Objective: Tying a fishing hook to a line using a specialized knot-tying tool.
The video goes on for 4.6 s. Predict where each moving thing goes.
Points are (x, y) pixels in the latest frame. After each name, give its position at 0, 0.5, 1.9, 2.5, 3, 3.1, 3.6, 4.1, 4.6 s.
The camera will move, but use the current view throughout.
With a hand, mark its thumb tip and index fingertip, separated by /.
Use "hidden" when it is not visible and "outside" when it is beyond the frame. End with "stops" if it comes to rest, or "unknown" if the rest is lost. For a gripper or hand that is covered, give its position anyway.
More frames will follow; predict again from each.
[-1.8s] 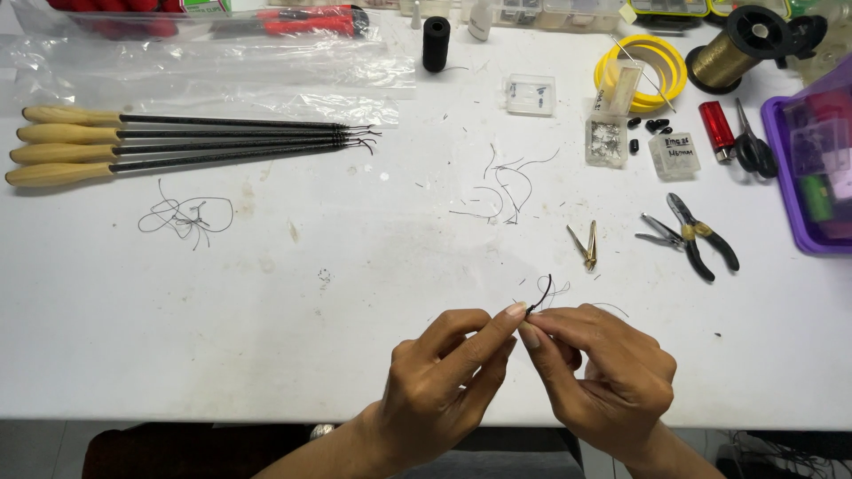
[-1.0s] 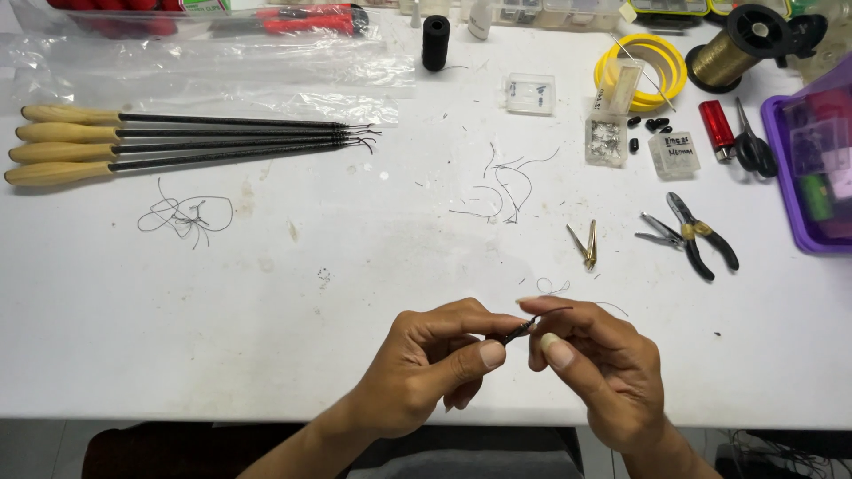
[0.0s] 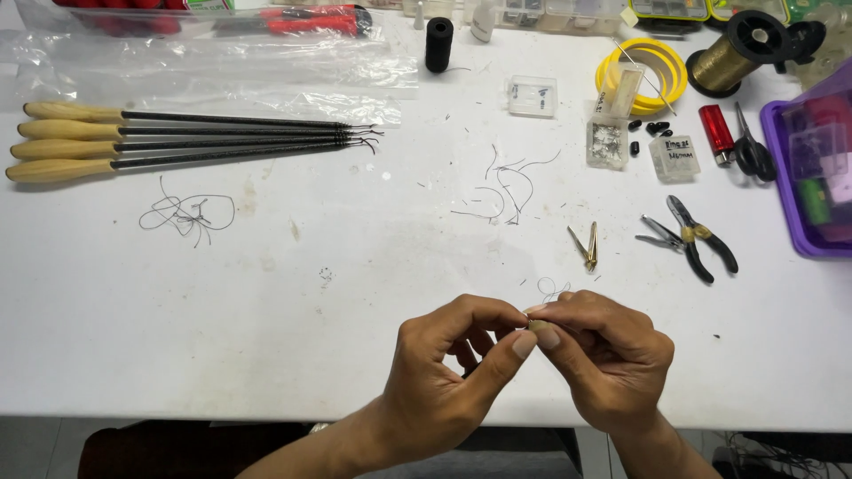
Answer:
black rod tip with curved cord: (526, 326) (532, 321) (530, 331) (543, 316) (538, 319) (535, 317) (537, 313) stops
long thin dark thread: (550, 290) (550, 296) (559, 296) (569, 294) (548, 324) (548, 324) (548, 324) (544, 322) (551, 325)
left hand: (528, 339)/(526, 329) (507, 322)/(508, 318) (512, 329)/(507, 323) (526, 328)/(528, 324) (515, 327)/(511, 318) (510, 326)/(506, 317) (519, 327)/(514, 324) (508, 320)/(508, 311) (519, 320)/(519, 317)
right hand: (538, 330)/(535, 314) (571, 344)/(579, 304) (544, 331)/(546, 329) (546, 326)/(546, 326) (567, 339)/(567, 312) (564, 342)/(564, 313) (566, 334)/(560, 316) stops

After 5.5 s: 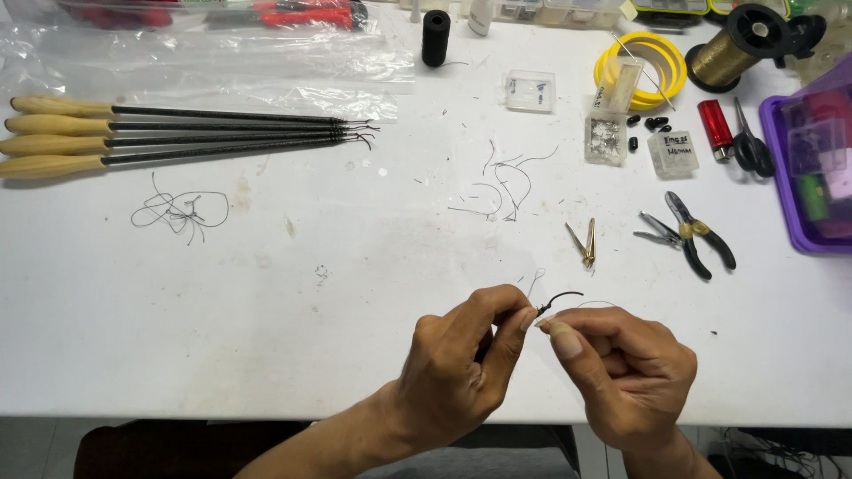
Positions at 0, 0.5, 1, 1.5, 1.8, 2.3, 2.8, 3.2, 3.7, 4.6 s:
black rod tip with curved cord: (542, 310) (546, 319) (544, 319) (551, 304) (537, 297) (535, 302) (532, 300) (525, 295) (525, 300) (534, 306)
long thin dark thread: (590, 303) (594, 303) (595, 302) (530, 286) (554, 341) (562, 335) (563, 333) (564, 330) stops
left hand: (524, 315)/(523, 315) (528, 323)/(528, 320) (525, 321)/(519, 309) (523, 325)/(536, 305) (518, 321)/(530, 297) (515, 323)/(533, 299) (506, 312)/(529, 302) (504, 310)/(524, 298) (511, 323)/(527, 302) (509, 319)/(534, 314)
right hand: (561, 334)/(550, 323) (554, 333)/(549, 326) (554, 331)/(548, 326) (553, 320)/(547, 313) (577, 328)/(570, 333) (587, 324)/(581, 332) (590, 324)/(584, 331) (588, 338)/(585, 347) (601, 330)/(595, 337) (597, 332)/(592, 336)

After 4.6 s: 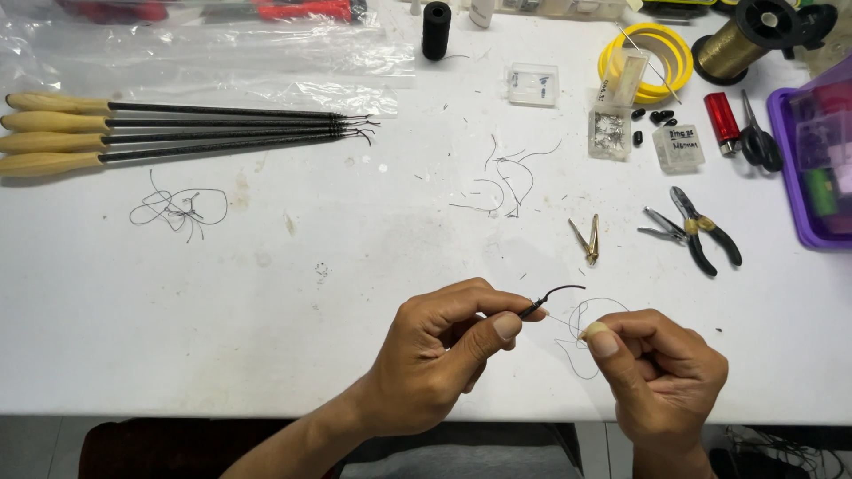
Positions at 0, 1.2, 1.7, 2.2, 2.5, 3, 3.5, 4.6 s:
left hand: (509, 320)/(535, 314) (511, 317)/(526, 315) (530, 336)/(521, 324) (531, 337)/(544, 325) (539, 343)/(543, 334) (555, 324)/(553, 324) (548, 319)/(549, 321) (544, 316)/(541, 313)
right hand: (599, 332)/(595, 335) (593, 336)/(589, 341) (591, 334)/(586, 338) (590, 333)/(583, 338) (589, 330)/(583, 335) (581, 328)/(578, 333) (536, 320)/(533, 282) (674, 259)/(687, 252)

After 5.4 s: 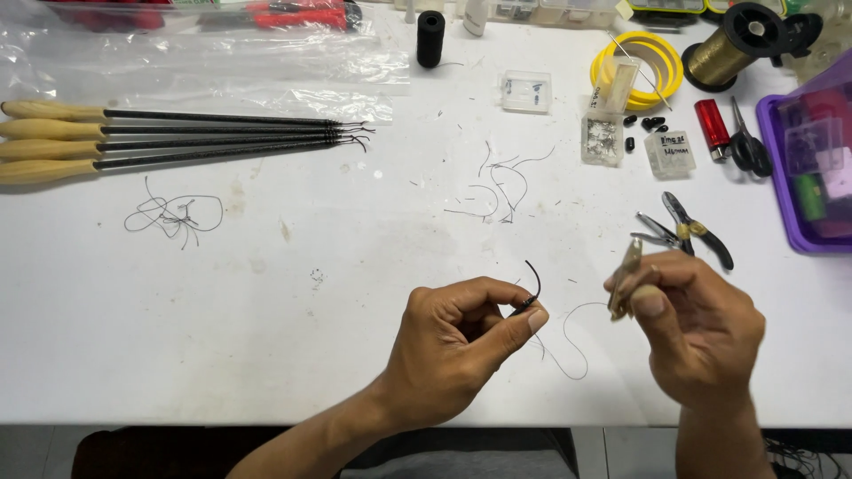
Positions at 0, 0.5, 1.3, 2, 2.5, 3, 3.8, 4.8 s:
long thin dark thread: (570, 342) (554, 363) (554, 364) (535, 357) (536, 359) (560, 347) (543, 319) (583, 316)
gold nail clipper: (626, 281) (593, 325) (589, 327) (576, 337) (572, 339) (641, 305) (614, 281) (614, 281)
left hand: (538, 318)/(535, 316) (538, 314)/(534, 317) (544, 313)/(540, 317) (536, 316)/(542, 309) (530, 315)/(537, 308) (534, 314)/(530, 318) (533, 324)/(538, 320) (498, 313)/(512, 324)
right hand: (641, 296)/(627, 290) (592, 358)/(646, 321) (583, 361)/(638, 326) (566, 367)/(622, 345) (564, 367)/(616, 349) (626, 328)/(701, 301) (563, 325)/(526, 301) (649, 344)/(636, 349)

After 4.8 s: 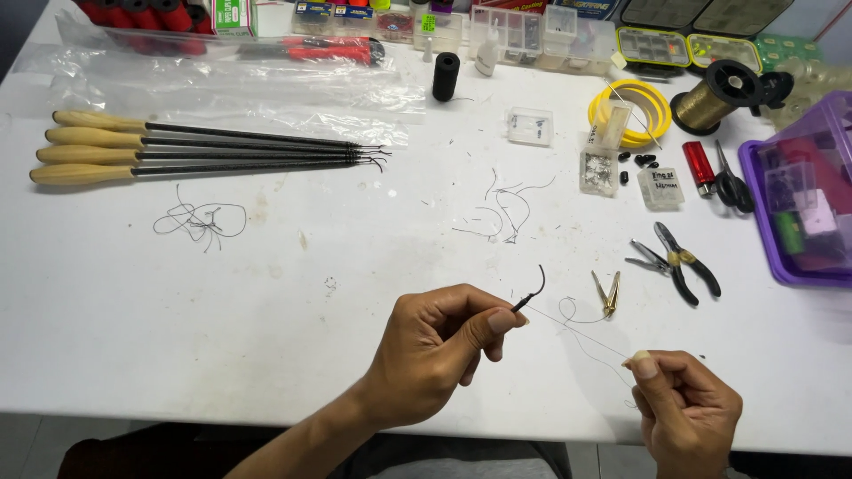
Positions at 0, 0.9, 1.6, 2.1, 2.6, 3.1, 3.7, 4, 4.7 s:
black rod tip with curved cord: (524, 301) (524, 314) (531, 315) (535, 324) (549, 334) (530, 304) (517, 321) (520, 319) (534, 313)
long thin dark thread: (580, 333) (577, 340) (577, 342) (574, 344) (627, 324) (596, 340) (565, 355) stops
left hand: (505, 315)/(518, 328) (526, 346)/(517, 328) (514, 331)/(524, 339) (523, 342)/(522, 346) (537, 352)/(539, 352) (523, 322)/(524, 322) (508, 339)/(511, 334) (509, 341)/(508, 335) (509, 337)/(522, 315)
right hand: (642, 359)/(630, 365) (631, 363)/(616, 369) (629, 363)/(615, 369) (618, 351)/(598, 356) (761, 290)/(732, 326) unknown

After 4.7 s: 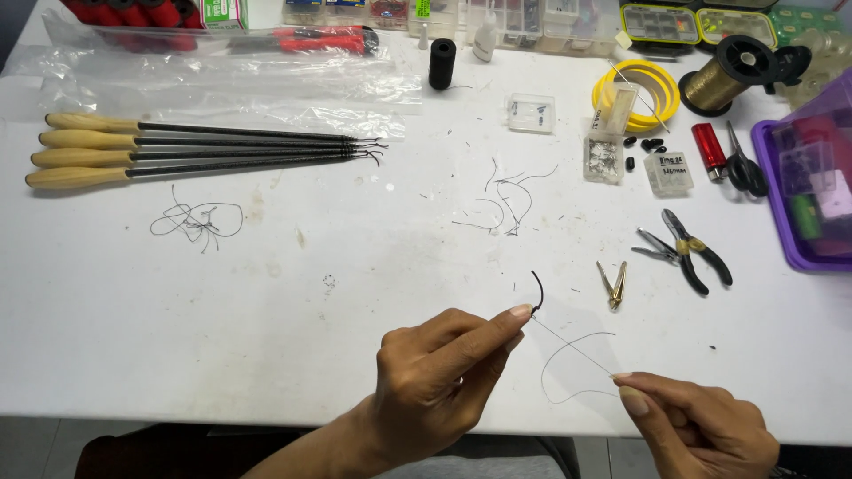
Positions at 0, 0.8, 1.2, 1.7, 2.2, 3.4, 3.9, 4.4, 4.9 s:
black rod tip with curved cord: (534, 310) (533, 313) (518, 315) (515, 314) (522, 316) (516, 307) (522, 316) (525, 321) (531, 325)
long thin dark thread: (570, 345) (547, 354) (551, 347) (562, 346) (570, 343) stops
left hand: (509, 334)/(520, 313) (507, 344)/(523, 317) (503, 334)/(510, 309) (510, 340)/(496, 339) (505, 335)/(507, 344) (495, 325)/(511, 333) (506, 334)/(507, 346) (514, 343)/(504, 351) (523, 349)/(514, 349)
right hand: (627, 387)/(630, 373) (569, 414)/(563, 406) (601, 404)/(585, 384) (610, 391)/(616, 382) (620, 383)/(628, 375) (638, 381)/(646, 377) (632, 380)/(642, 374) (627, 382)/(637, 375) (622, 384)/(634, 377)

